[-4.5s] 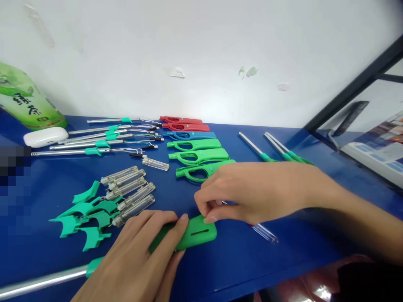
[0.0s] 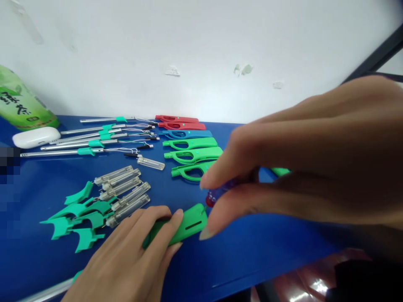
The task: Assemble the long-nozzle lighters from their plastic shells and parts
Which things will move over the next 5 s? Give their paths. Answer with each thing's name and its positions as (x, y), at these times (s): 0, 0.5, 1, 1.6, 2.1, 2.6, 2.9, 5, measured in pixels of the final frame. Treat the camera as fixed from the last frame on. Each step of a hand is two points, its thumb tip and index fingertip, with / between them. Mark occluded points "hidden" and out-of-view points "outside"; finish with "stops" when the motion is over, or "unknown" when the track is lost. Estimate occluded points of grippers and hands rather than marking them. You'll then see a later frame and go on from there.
purple and red screwdriver: hidden hidden (209, 192) (210, 198) (213, 191) (230, 186) (215, 195) hidden

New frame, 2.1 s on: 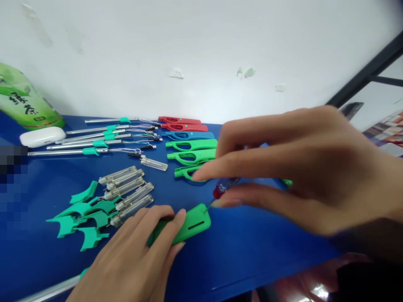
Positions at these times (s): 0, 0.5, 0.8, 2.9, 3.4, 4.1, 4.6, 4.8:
purple and red screwdriver: (219, 191) (235, 187) (222, 195) hidden (223, 202) (222, 191) (217, 196) (216, 194)
right hand: (224, 184)/(208, 187) (208, 197)/(247, 201) (203, 188)/(208, 194) unknown

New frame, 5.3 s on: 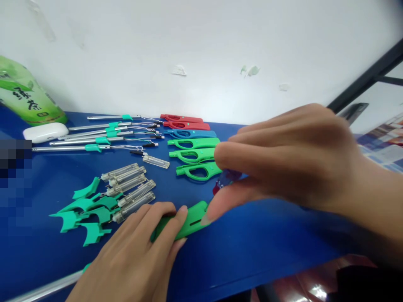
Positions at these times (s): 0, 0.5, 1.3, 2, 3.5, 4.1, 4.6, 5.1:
assembled green long-nozzle lighter: (161, 227) (160, 227) (162, 247) (324, 195) (275, 183) stops
purple and red screwdriver: (218, 188) (222, 191) (250, 212) (225, 212) stops
green shell cover half: (203, 170) (203, 170) (203, 170) (203, 170) (207, 175) (204, 221) (218, 187) (221, 186)
green shell base half: (203, 175) (203, 175) (203, 175) (203, 175) (205, 176) (201, 211) (182, 231) (178, 234)
metal nozzle with teal collar and wires: (93, 148) (93, 148) (93, 148) (93, 148) hidden (96, 139) hidden outside
left hand: (178, 239)/(188, 211) (172, 237)/(189, 213) (173, 249)/(198, 224) (166, 293)/(221, 292) unknown
right hand: (191, 193)/(229, 175) (192, 179)/(239, 189) (258, 215)/(257, 211) (357, 231)/(313, 196) (217, 176)/(213, 162) (218, 223)/(210, 199) (224, 196)/(219, 179) (199, 260)/(191, 226)

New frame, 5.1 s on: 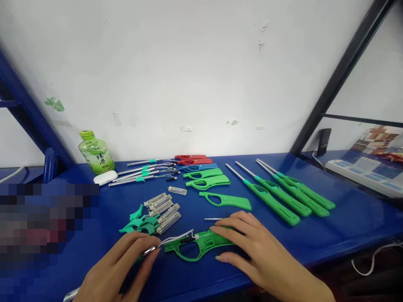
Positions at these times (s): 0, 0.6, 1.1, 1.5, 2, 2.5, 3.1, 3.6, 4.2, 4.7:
green shell base half: (201, 243) (206, 253) (208, 253) (209, 253) (208, 253) (208, 252) (208, 253) stops
metal nozzle with teal collar and wires: (140, 256) (148, 263) (151, 261) stops
left hand: (156, 257)/(157, 242) (164, 265)/(165, 248) (169, 261)/(172, 252) (170, 257)/(173, 246) (161, 267)/(175, 258) (156, 271)/(175, 257) (158, 274)/(173, 259) (160, 269)/(174, 255) (154, 265)/(173, 259) (155, 268)/(174, 259)
right hand: (220, 259)/(210, 234) (222, 259)/(214, 244) (222, 257)/(214, 243) (222, 258)/(214, 243) (222, 258)/(214, 244) (222, 257)/(214, 243) (222, 259)/(213, 246) (221, 259)/(213, 239) (199, 233)/(200, 238) (200, 242)/(199, 241)

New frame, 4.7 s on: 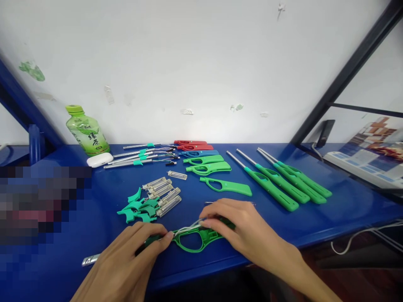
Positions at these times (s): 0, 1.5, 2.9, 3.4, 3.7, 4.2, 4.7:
metal nozzle with teal collar and wires: (151, 240) (153, 243) (158, 244) (158, 244) (157, 244) (158, 239) (157, 239)
teal plastic trigger: (145, 218) (147, 219) (196, 237) (200, 236) stops
left hand: (156, 248)/(174, 240) (144, 224)/(145, 215) (170, 243)/(192, 230) (195, 249)/(197, 230) (176, 241)/(194, 229) (171, 241)/(194, 229) (172, 240)/(193, 225)
right hand: (201, 224)/(200, 224) (214, 233)/(212, 235) stops

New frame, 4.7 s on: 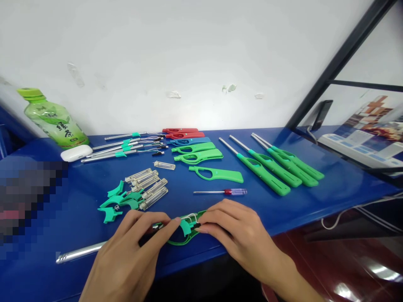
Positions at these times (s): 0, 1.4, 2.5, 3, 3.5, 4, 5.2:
metal nozzle with teal collar and wires: (140, 235) (140, 235) (140, 235) (140, 236) (141, 233) (139, 234) (132, 232)
left hand: (156, 234)/(179, 218) (156, 235)/(179, 219) (152, 233)/(180, 221) (157, 231)/(181, 220) (178, 238)/(184, 220) stops
right hand: (200, 228)/(198, 226) (204, 215)/(194, 211) (201, 219)/(199, 212) (203, 227)/(200, 226) (204, 226)/(201, 228) (201, 225)/(200, 226) (202, 222)/(200, 228)

